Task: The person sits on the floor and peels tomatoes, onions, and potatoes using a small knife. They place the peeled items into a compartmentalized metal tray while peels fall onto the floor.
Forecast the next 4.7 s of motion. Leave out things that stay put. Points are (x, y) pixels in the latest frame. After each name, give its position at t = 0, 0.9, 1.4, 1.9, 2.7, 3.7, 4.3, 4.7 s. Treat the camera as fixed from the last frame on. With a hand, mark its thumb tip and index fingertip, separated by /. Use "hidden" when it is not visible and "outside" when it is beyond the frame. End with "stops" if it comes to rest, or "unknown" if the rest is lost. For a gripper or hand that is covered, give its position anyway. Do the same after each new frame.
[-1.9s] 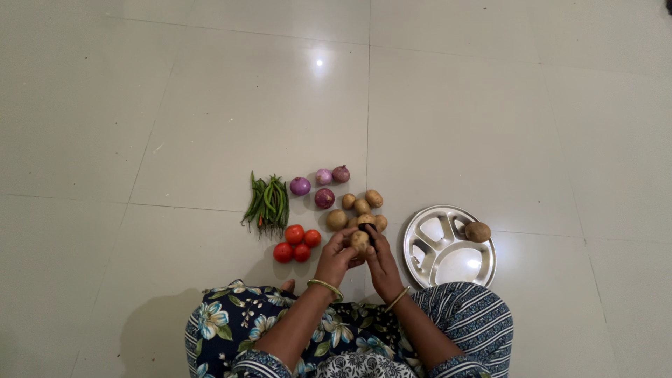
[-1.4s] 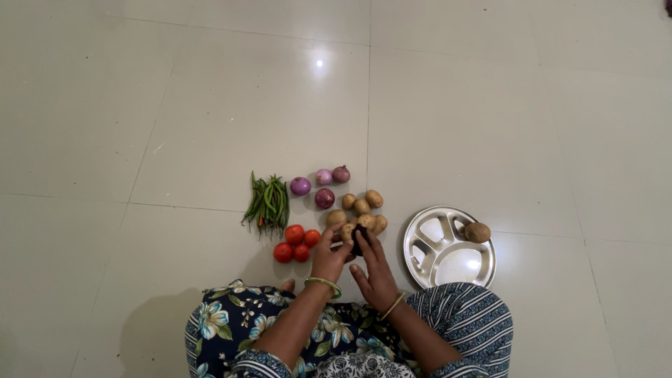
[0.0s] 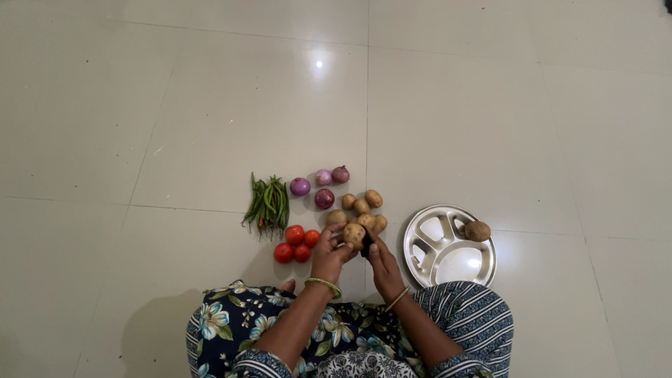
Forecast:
light brown potato: (355, 236) (361, 246) (354, 239) (361, 240) (370, 240) (360, 240) (364, 247) (354, 239)
dark scrub pad: (366, 243) (373, 245) (366, 249) (377, 247) (379, 237) (375, 249) (376, 248) (371, 252)
left hand: (351, 243)/(344, 223) (356, 247)/(356, 230) (358, 244)/(355, 229) (359, 240)/(359, 227) (366, 239)/(366, 226) (356, 240)/(355, 226) (359, 249)/(360, 235) (353, 243)/(349, 230)
right hand: (373, 246)/(367, 231) (376, 246)/(374, 237) (370, 255)/(367, 246) (374, 248)/(375, 240) (383, 236)/(379, 232) (376, 242)/(372, 236) (377, 241)/(371, 236) (368, 251)/(368, 245)

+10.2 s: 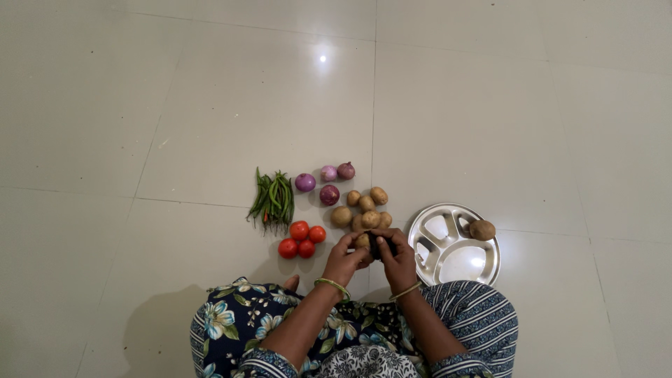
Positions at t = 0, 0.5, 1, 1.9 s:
left hand: (366, 248)/(366, 234) (354, 236)/(352, 228) (361, 241)/(365, 233) (360, 242)/(364, 233)

